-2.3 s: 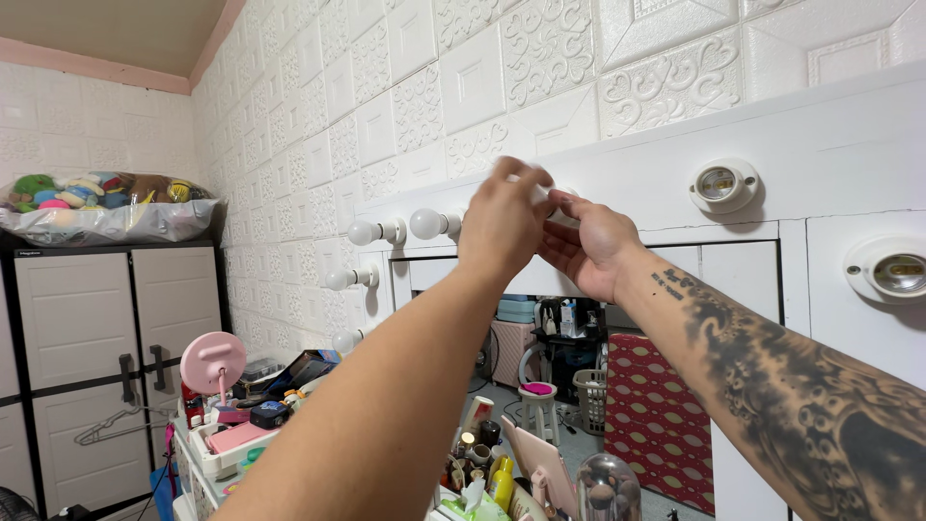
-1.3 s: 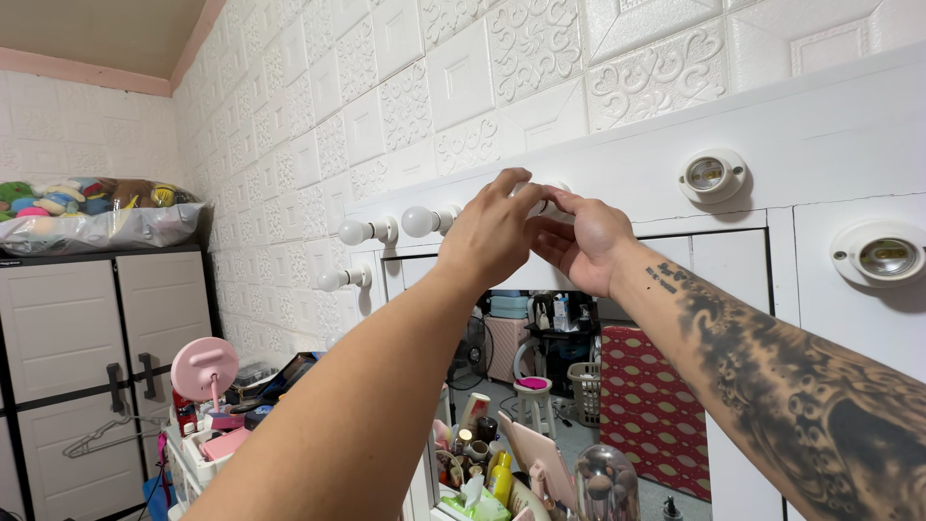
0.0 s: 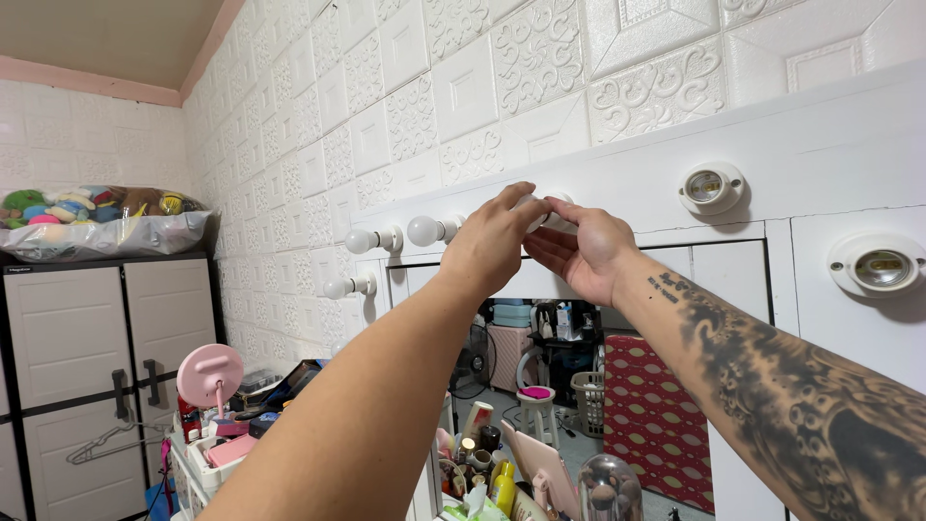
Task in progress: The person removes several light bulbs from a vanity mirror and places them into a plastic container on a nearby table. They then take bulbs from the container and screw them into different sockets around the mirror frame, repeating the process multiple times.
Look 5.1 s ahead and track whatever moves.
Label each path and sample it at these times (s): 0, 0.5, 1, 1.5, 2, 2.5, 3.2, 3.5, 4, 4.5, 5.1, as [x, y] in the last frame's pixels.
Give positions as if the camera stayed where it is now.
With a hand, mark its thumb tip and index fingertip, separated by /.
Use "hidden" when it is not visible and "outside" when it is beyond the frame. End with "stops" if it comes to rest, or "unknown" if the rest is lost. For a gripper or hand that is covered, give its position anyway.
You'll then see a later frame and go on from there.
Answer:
white LED light bulb: [531, 211] [528, 210] [528, 212] [532, 213] [522, 211] [521, 220] [514, 206] [549, 197] outside hidden hidden
left hand: [510, 238]/[546, 205] [526, 225]/[533, 188] [515, 235]/[544, 206] [519, 231]/[534, 191] [518, 192]/[506, 206] [500, 198]/[506, 218] [481, 193]/[479, 199] [494, 185]/[498, 189] [898, 403]/[851, 338] unknown
right hand: [563, 200]/[541, 207] [563, 201]/[539, 202] [563, 203]/[544, 211] [567, 206]/[546, 208] [567, 207]/[545, 203] [555, 207]/[546, 211] [579, 187]/[560, 193] [640, 182]/[606, 190] unknown

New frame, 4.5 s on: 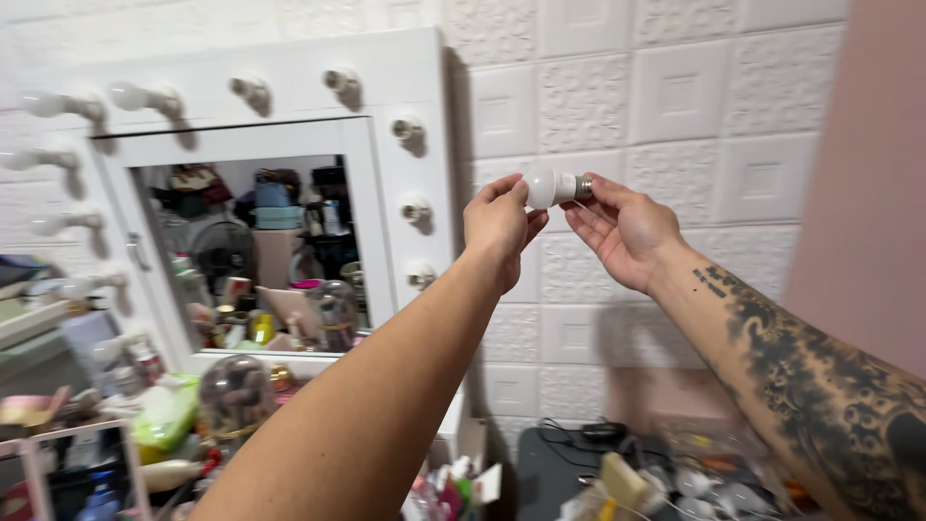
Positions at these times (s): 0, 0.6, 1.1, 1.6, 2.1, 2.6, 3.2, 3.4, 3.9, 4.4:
white LED light bulb: [551, 188] [761, 223] [757, 280] [726, 335] [692, 417] [686, 440] [694, 449] [696, 451] [709, 473] [709, 473]
left hand: [518, 185]/[523, 180] [747, 218]/[741, 213] [755, 269]/[745, 271] [725, 325]/[714, 323] [705, 408]/[687, 403] [699, 433]/[681, 425] [705, 441]/[689, 433] [698, 430]/[685, 426] [684, 368]/[677, 370] [663, 297]/[643, 302]
right hand: [602, 182]/[583, 179] [832, 217]/[801, 214] [814, 278]/[792, 274] [771, 331]/[756, 331] [726, 418]/[719, 413] [716, 444]/[709, 439] [718, 449]/[709, 436] [718, 436]/[710, 429] [752, 347]/[727, 357] [759, 272]/[716, 285]

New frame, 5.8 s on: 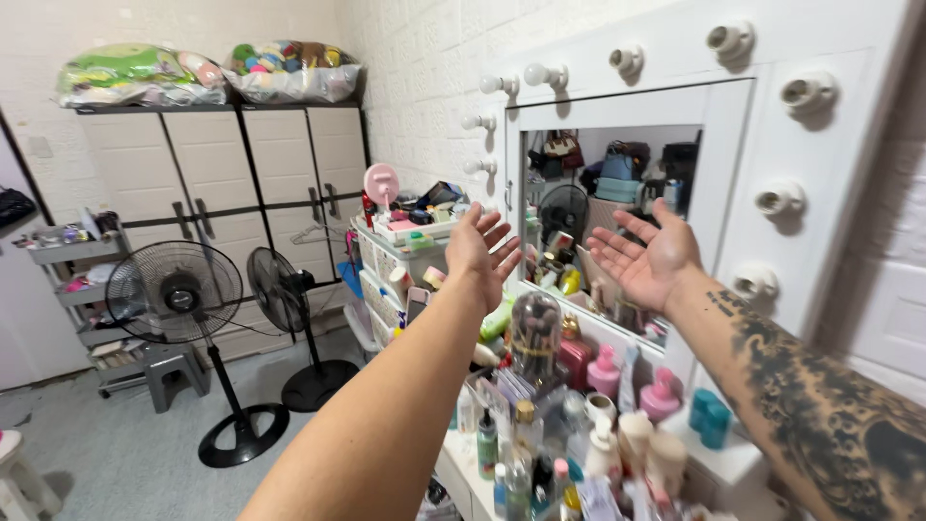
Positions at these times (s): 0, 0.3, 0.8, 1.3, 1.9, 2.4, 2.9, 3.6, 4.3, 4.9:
white LED light bulb: [540, 74] [540, 74] [540, 74] [540, 74] [540, 74] [555, 118] [565, 111] stops
left hand: [477, 206]/[501, 214] [477, 185]/[497, 191] [464, 166]/[482, 173] [478, 144]/[493, 150] [521, 118]/[532, 122] [556, 124]/[557, 104] [564, 122]/[569, 102] [570, 101]/[559, 113] [563, 116]/[566, 98] [566, 119]/[572, 105]
right hand: [659, 200]/[616, 217] [623, 178]/[591, 194] [576, 162]/[557, 174] [566, 137]/[552, 148] [589, 113]/[577, 122] [580, 112]/[569, 116] [575, 111]/[570, 106] [574, 108]/[568, 103] [581, 111]/[580, 103] [578, 113]/[572, 104]

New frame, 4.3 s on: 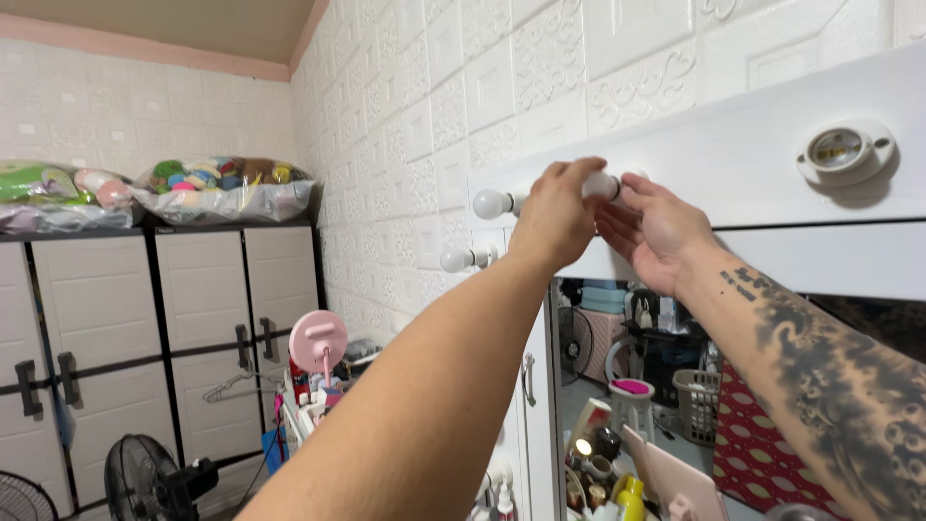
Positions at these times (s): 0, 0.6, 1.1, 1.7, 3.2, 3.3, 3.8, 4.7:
left hand: [597, 199]/[598, 164] [603, 206]/[613, 176] [593, 213]/[611, 169] [614, 186]/[602, 161] [613, 200]/[611, 163] [619, 186]/[598, 165] [613, 210]/[607, 171] [581, 179]/[575, 194]

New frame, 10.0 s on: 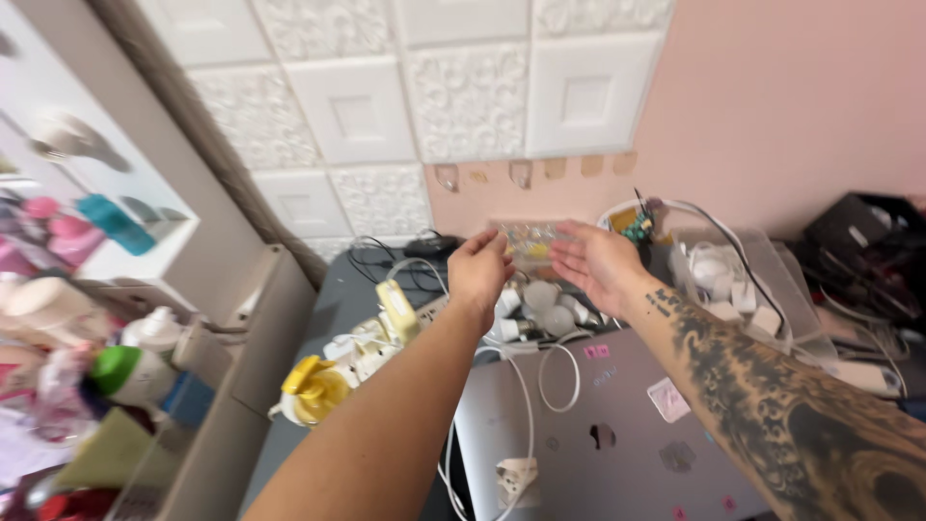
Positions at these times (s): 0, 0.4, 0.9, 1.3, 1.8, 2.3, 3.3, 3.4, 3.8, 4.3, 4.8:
left hand: [501, 238]/[500, 232] [322, 88]/[347, 100] unknown
right hand: [574, 227]/[559, 229] [522, 52]/[484, 82] outside unknown

